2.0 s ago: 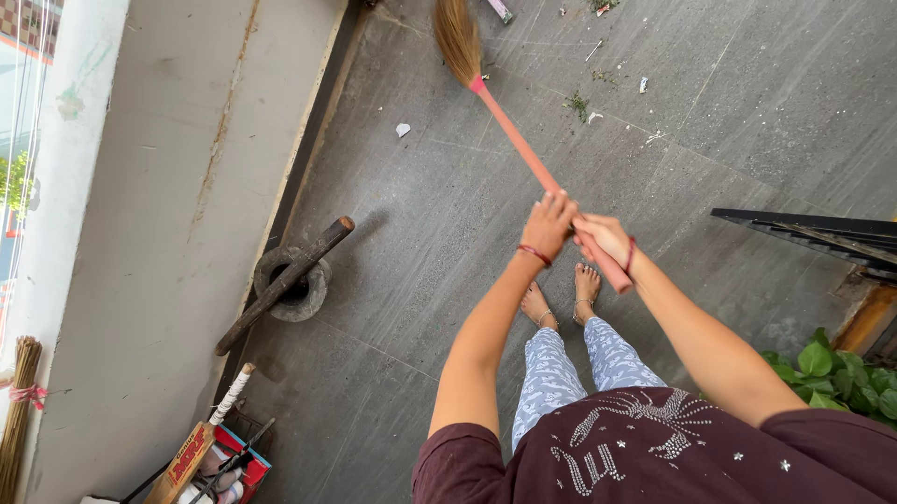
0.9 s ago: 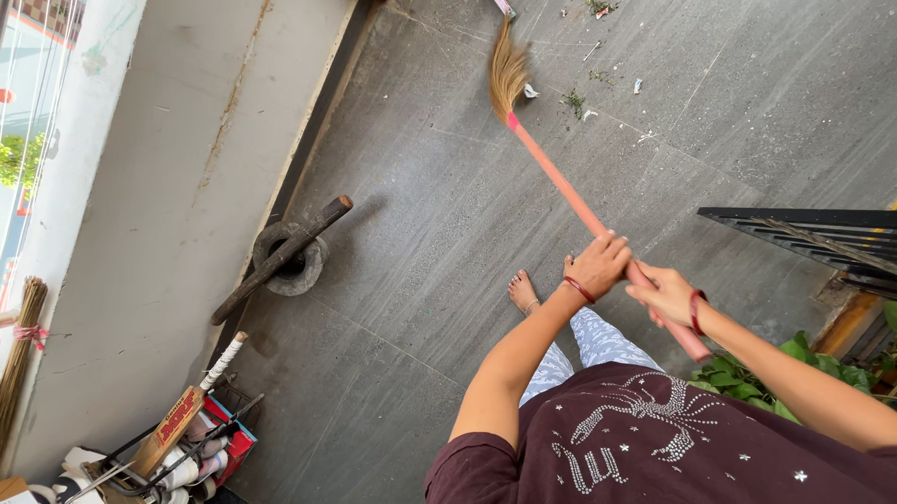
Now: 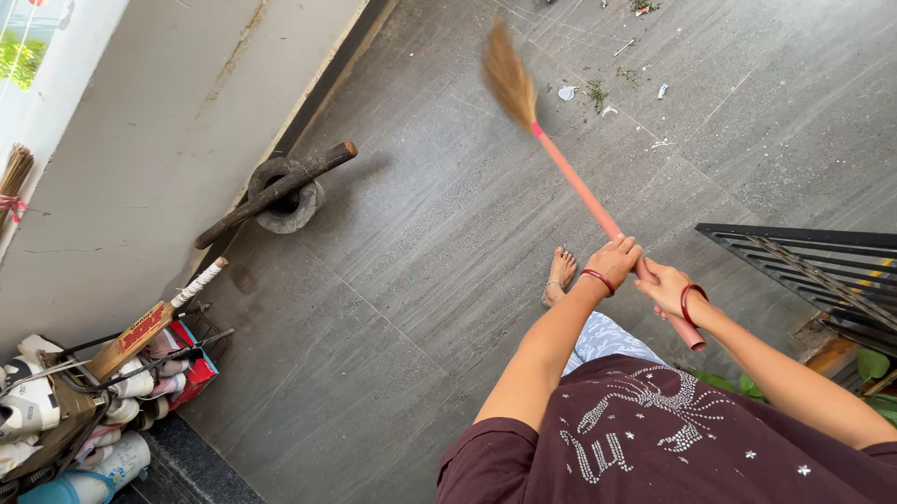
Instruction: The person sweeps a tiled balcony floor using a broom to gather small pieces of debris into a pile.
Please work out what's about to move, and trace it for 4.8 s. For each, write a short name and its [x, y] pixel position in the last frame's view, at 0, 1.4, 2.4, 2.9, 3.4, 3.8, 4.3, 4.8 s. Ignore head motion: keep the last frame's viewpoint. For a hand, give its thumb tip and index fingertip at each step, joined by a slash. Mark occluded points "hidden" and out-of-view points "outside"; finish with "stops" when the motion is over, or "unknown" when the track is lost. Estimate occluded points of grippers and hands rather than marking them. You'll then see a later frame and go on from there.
grass broom with pink handle: [572, 176] [614, 240] [744, 154] [710, 108] [700, 183] [600, 304] [600, 40] [705, 89]
left hand: [633, 261]/[635, 250] [685, 325]/[683, 316] [602, 268]/[590, 250] [607, 187]/[604, 158] [677, 303]/[699, 304] [576, 375]/[595, 385] [569, 124]/[589, 113] [647, 214]/[668, 211]
right hand: [635, 284]/[639, 258] [692, 347]/[692, 315] [818, 225]/[818, 203] [754, 181]/[764, 171] [675, 362]/[702, 346] [570, 423]/[575, 410] [557, 129]/[553, 138] [631, 225]/[653, 220]

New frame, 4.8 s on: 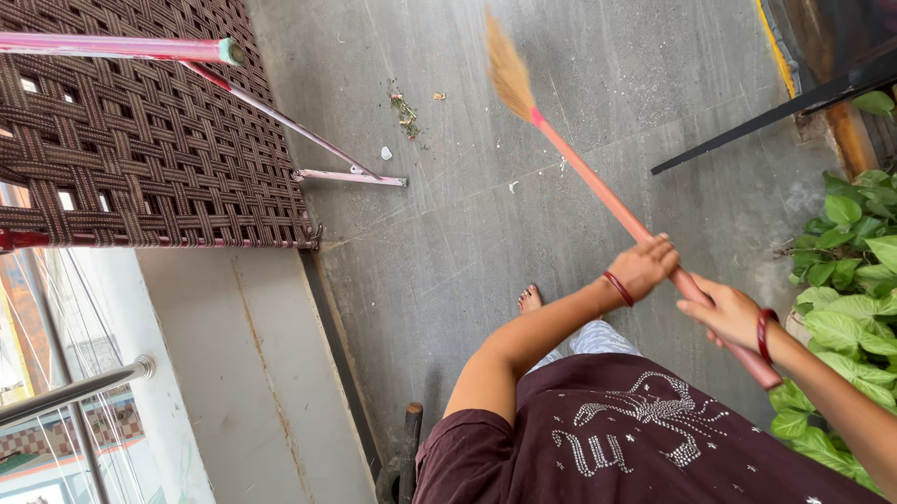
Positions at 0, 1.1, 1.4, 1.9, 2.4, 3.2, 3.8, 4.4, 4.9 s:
grass broom with pink handle: [589, 178] [591, 34] [652, 57] [463, 35] outside outside outside outside outside
left hand: [660, 268]/[669, 252] [647, 119]/[656, 99] [680, 123]/[694, 106] [524, 79]/[526, 62] [643, 21]/[655, 3] outside outside outside outside
right hand: [674, 303]/[675, 275] [664, 127]/[657, 113] [676, 131]/[676, 136] [533, 84]/[531, 90] [645, 28]/[640, 33] outside outside outside outside

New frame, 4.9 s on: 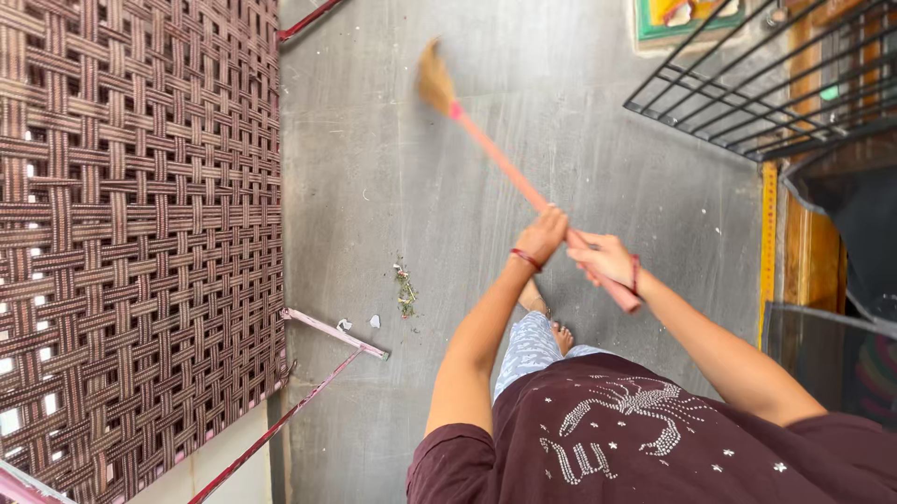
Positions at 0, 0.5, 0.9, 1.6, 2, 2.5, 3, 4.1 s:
grass broom with pink handle: [502, 161] [552, 171] [473, 97] [522, 105] [528, 210] [622, 348] [509, 263] [463, 222]
left hand: [561, 232]/[564, 217] [606, 221]/[608, 208] [551, 128]/[545, 115] [594, 126]/[587, 117] [636, 162]/[627, 155] [657, 279]/[647, 280] [573, 204]/[562, 204] [506, 227]/[493, 226]
right hand: [573, 254]/[569, 235] [609, 238]/[604, 230] [565, 143]/[555, 138] [607, 139]/[597, 137] [694, 155]/[644, 143] [693, 262]/[663, 269] [604, 196]/[575, 199] [556, 172]/[529, 169]

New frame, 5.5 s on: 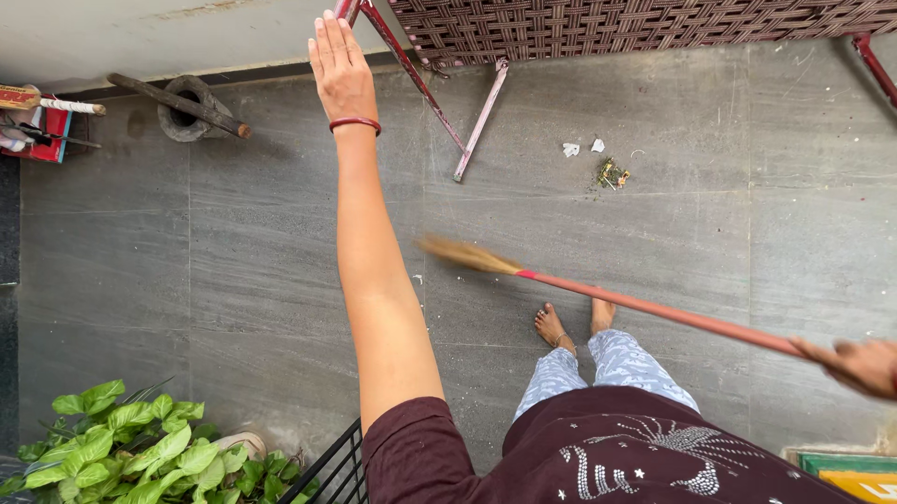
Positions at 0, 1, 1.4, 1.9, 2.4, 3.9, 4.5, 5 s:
grass broom with pink handle: [631, 302] [622, 134] [728, 165] [819, 197] [801, 277] [645, 304] [711, 351] [731, 364]
left hand: [345, 60]/[337, 19] outside [324, 17]/outside [325, 76]/[320, 28] [330, 83]/[311, 18] [666, 407]/[684, 394] [697, 438]/[703, 419] [688, 459]/[709, 451]
right hand: [811, 373]/[782, 341] [712, 184]/[711, 171] [791, 250]/[793, 240] [821, 280]/[812, 283] [765, 380]/[775, 375] [658, 458]/[665, 420] [694, 477]/[702, 453] outside/[719, 496]

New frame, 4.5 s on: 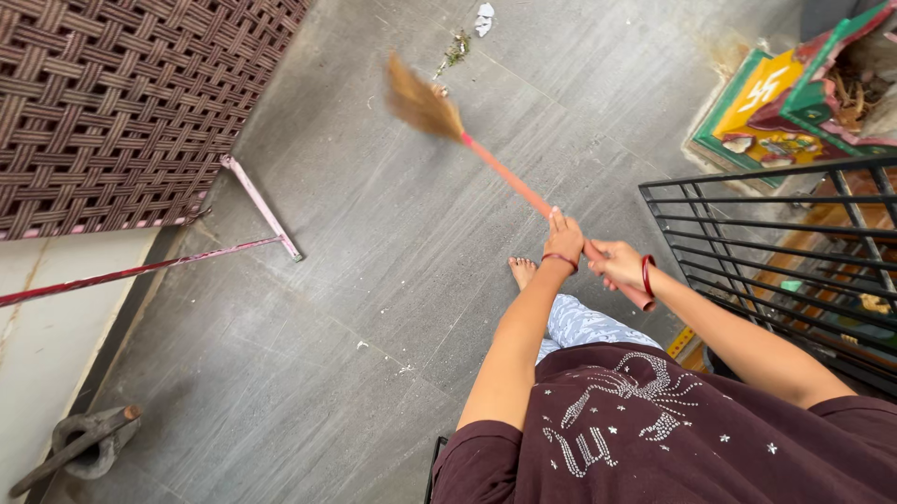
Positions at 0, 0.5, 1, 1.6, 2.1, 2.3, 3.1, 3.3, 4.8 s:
grass broom with pink handle: [510, 178] [502, 182] [557, 336] [548, 325] [702, 333] [723, 351] [657, 262] [708, 239] [679, 52]
left hand: [574, 236]/[565, 219] [566, 264]/[570, 242] [618, 369]/[622, 351] [628, 377]/[629, 359] [771, 421]/[774, 402] [801, 472]/[808, 460] [657, 322]/[673, 312] [696, 317]/[717, 307] [654, 147]/[671, 137]
right hand: [589, 267]/[583, 243] [597, 311]/[593, 267] [655, 406]/[644, 370] [676, 426]/[662, 377] [805, 487]/[807, 430] outside/[840, 492] [684, 372]/[676, 346] [722, 373]/[710, 356] [658, 161]/[660, 149]

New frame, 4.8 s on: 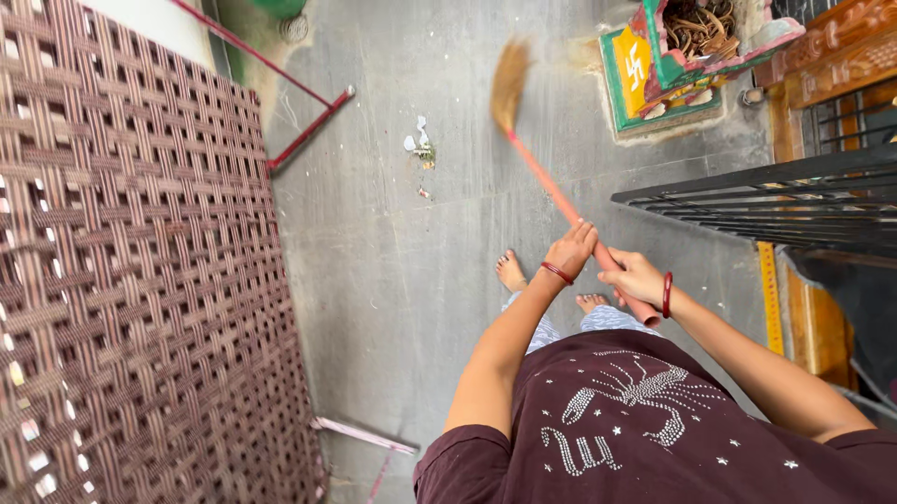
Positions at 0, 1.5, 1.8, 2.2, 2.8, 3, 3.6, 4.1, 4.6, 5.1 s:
grass broom with pink handle: [547, 182] [597, 123] [577, 154] [569, 261] [681, 329] [695, 308] [673, 330] [631, 281] [690, 337] [640, 288]
black metal grille gate: [771, 200] [826, 216] [813, 247] [785, 316] [813, 377] [834, 377] stops
left hand: [590, 247]/[596, 231] [816, 212]/[837, 185] [789, 275]/[819, 253] [788, 387]/[808, 377] [759, 433]/[801, 429] [655, 367]/[692, 372] [637, 413]/[650, 414] [610, 354]/[626, 350] [644, 410]/[665, 409] [615, 375]/[630, 369]
right hand: [601, 277]/[595, 257] [606, 259]/[622, 226] [584, 304]/[605, 273] [554, 449]/[584, 415] [579, 456]/[614, 445] [612, 426]/[647, 410] [605, 482]/[639, 462] [601, 408]/[626, 386] [620, 452]/[647, 444] [601, 417]/[624, 387]

